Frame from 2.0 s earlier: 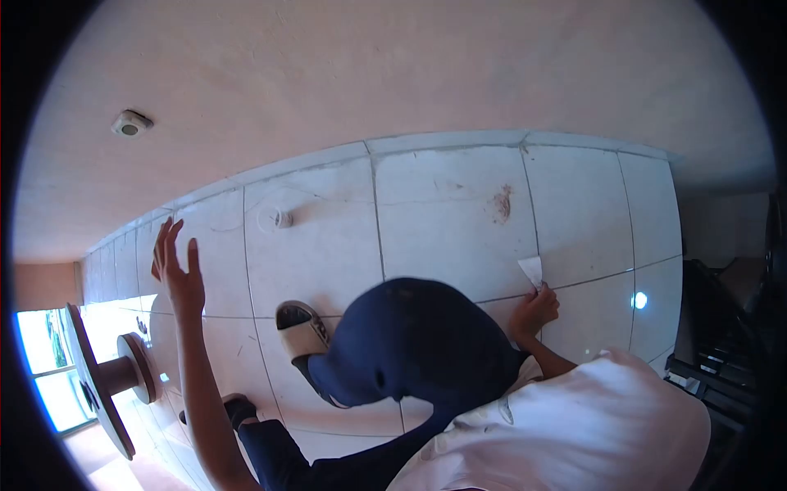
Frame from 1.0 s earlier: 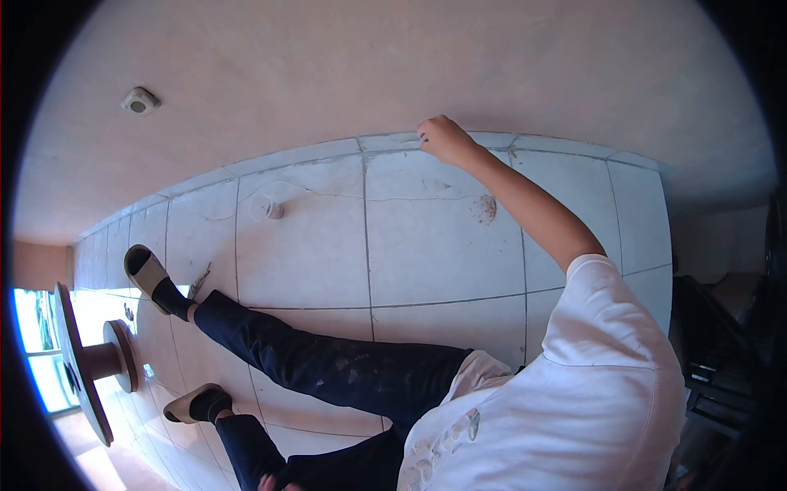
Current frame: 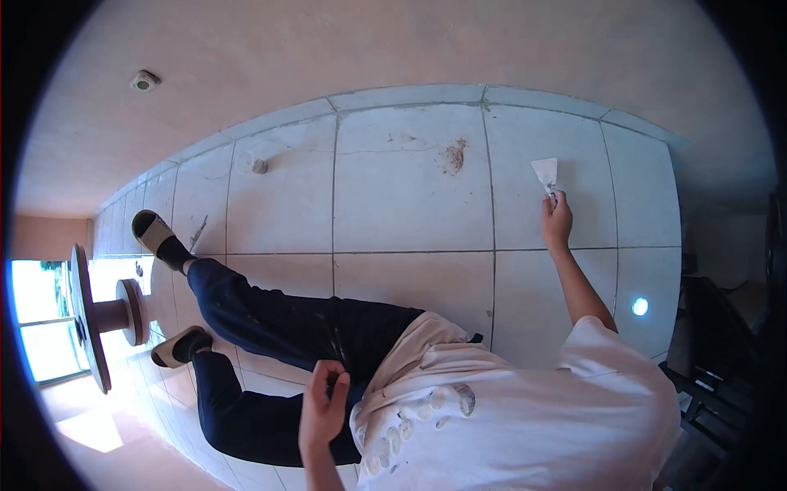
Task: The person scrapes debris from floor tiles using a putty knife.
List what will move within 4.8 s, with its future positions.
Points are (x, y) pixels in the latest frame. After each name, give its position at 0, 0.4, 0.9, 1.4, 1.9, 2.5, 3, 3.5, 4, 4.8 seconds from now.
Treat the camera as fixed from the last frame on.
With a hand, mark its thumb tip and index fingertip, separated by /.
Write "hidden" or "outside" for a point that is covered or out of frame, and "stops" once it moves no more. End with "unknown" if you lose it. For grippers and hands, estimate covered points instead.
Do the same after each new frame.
metal putty knife: (547, 179) (559, 229) (553, 232) (558, 229) (423, 139) (441, 142) (458, 142) (505, 106) (512, 133) (451, 138)
left hand: (343, 375)/(340, 373) (257, 164)/(268, 152) (383, 56)/(390, 57) (467, 46)/(464, 51) (289, 127)/(294, 125) (286, 158)/(290, 157) (323, 164)/(328, 165) (325, 167)/(328, 168) (311, 179)/(314, 181) (313, 177)/(317, 178)
right hand: (543, 197)/(549, 192) (560, 248)/(566, 238) (558, 252)/(564, 239) (562, 249)/(569, 238) (439, 144)/(434, 133) (455, 141)/(458, 145) (472, 150)/(470, 145) (513, 111)/(515, 112) (523, 137)/(522, 136) (467, 150)/(464, 139)

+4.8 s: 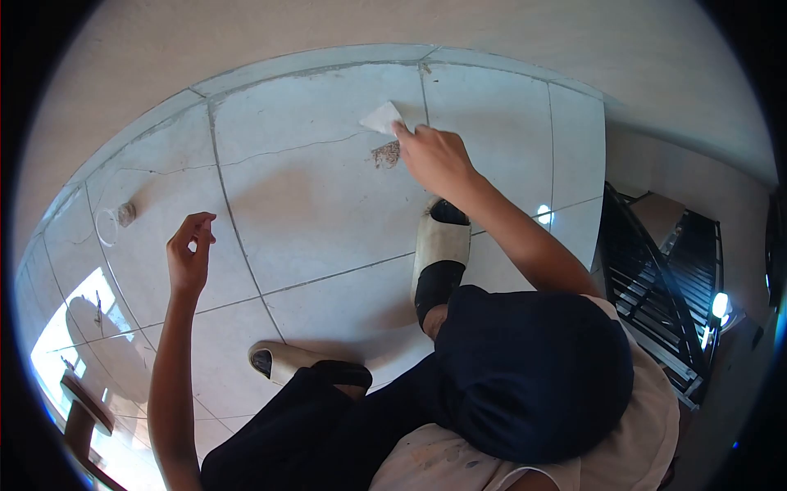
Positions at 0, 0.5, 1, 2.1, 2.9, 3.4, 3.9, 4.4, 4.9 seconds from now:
metal putty knife: (389, 123) (412, 138) (401, 162) (385, 106) (349, 120) (328, 130) (328, 138) (350, 150) (419, 199)
small pile of brown debris: (387, 155) (386, 154) (372, 160) stops
left hand: (206, 222)/(211, 218) (206, 221)/(210, 217) (218, 213)/(223, 210) (216, 215)/(221, 211) (206, 240)/(211, 234) (203, 250)/(207, 245) (209, 248)/(211, 243) (212, 247)/(216, 241) (334, 205)/(321, 154)
right hand: (415, 143)/(406, 122) (446, 133)/(424, 126) (430, 164)/(411, 152) (396, 97)/(385, 102) (342, 108)/(346, 109) (344, 130)/(350, 124) (354, 131)/(351, 129) (369, 162)/(364, 158) (438, 216)/(425, 195)

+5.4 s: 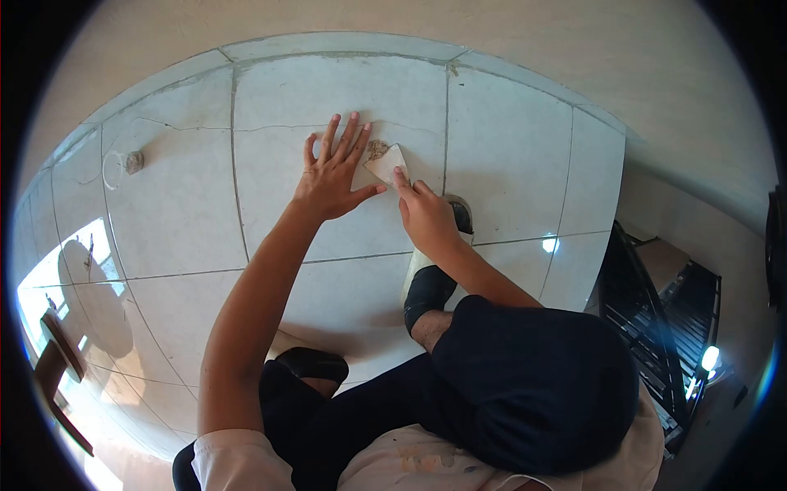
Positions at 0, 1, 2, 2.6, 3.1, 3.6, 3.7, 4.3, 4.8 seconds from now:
metal putty knife: (392, 168) (390, 163) (390, 159) (380, 154) (342, 141) (227, 23) (156, 44) (100, 181) (107, 175)
small pile of brown debris: (378, 151) (379, 152) (377, 148) (368, 145) (330, 133) (241, 21) (185, 37) (118, 162) (132, 162)
left hand: (385, 192)/(366, 127) (385, 171)/(381, 125) unknown
right hand: (401, 202)/(399, 170) (400, 197)/(394, 166) (408, 188)/(395, 161) (402, 178)/(385, 153) (367, 167)/(348, 139) (297, 33)/(215, 19) (220, 40)/(140, 46) (119, 167)/(98, 178) (118, 165)/(110, 167)

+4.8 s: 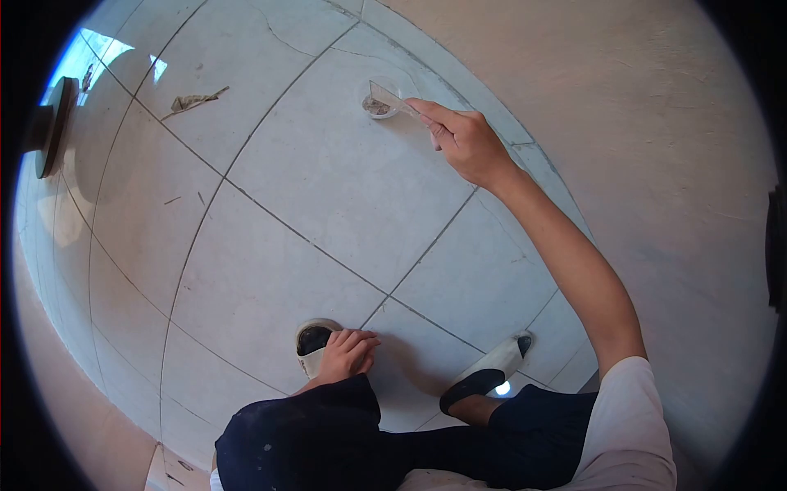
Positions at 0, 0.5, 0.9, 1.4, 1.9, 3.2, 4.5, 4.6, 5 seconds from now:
metal putty knife: (396, 102) (493, 144) (545, 283) (543, 283) (531, 277) (515, 289) (539, 355) (548, 362) (533, 386)
left hand: (369, 355)/(377, 342) (369, 353)/(378, 344) (372, 349)/(381, 342) (373, 347)/(379, 340) (375, 348)/(382, 342) (443, 348)/(461, 339) (491, 292)/(512, 270) (491, 289)/(513, 266) (469, 281)/(490, 261)
right hand: (427, 121)/(407, 102) (521, 171)/(504, 148) (559, 297)/(548, 278) (548, 299)/(541, 282) (538, 292)/(529, 278) (535, 287)/(524, 282) (543, 371)/(548, 356) (547, 376)/(553, 362) (532, 396)/(539, 385)

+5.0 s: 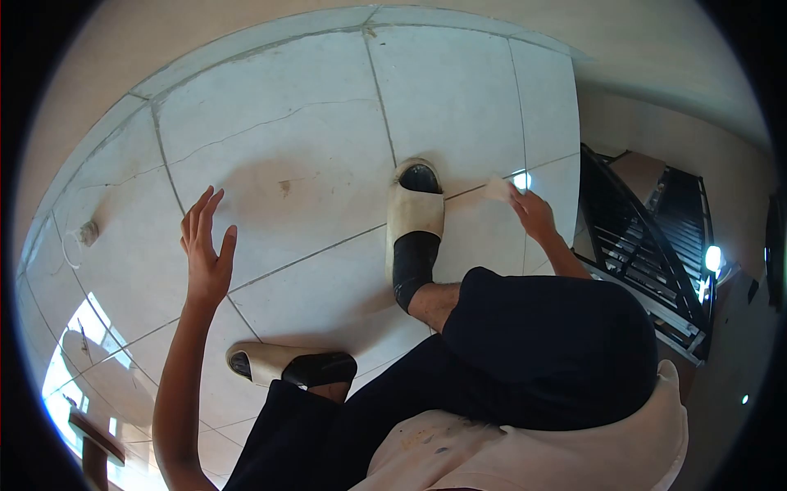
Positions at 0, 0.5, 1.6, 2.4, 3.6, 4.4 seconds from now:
metal putty knife: (502, 190) (490, 222) (397, 168) (411, 168) (375, 194) (366, 204)
left hand: (229, 229)/(220, 192) (227, 212)/(218, 176) (224, 212)/(213, 179) (242, 225)/(237, 192) (308, 264)/(316, 238) unknown
right hand: (511, 202)/(507, 183) (498, 228)/(497, 209) (423, 170)/(408, 152) (429, 176)/(414, 157) (400, 208)/(388, 187) (390, 219)/(375, 194)

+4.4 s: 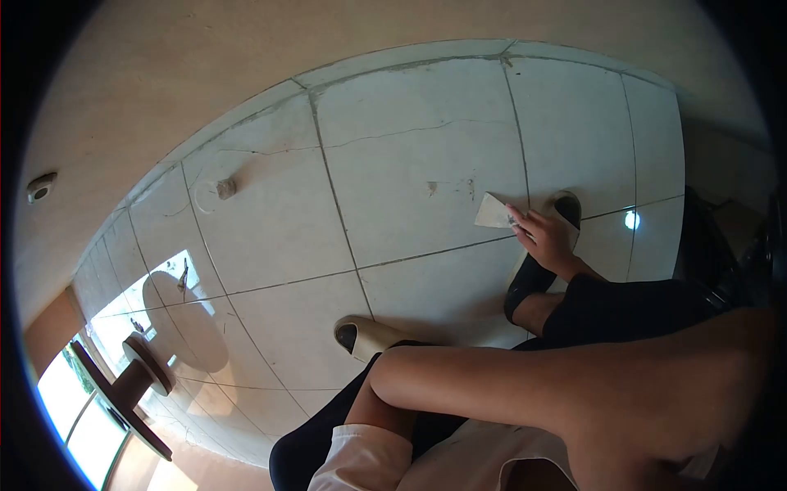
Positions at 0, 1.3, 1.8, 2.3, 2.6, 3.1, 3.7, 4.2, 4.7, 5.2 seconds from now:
metal putty knife: (499, 215) (496, 216) (519, 174) (511, 212) (513, 198) (484, 179) (486, 171) (531, 174) (521, 162) (516, 146)
right hand: (517, 231)/(509, 207) (514, 231)/(508, 209) (537, 174)/(521, 155) (530, 217)/(516, 199) (537, 200)/(524, 178) (517, 172)/(501, 155) (523, 161)/(504, 146) (547, 180)/(541, 163) (533, 175)/(534, 163) (530, 164)/(529, 150)

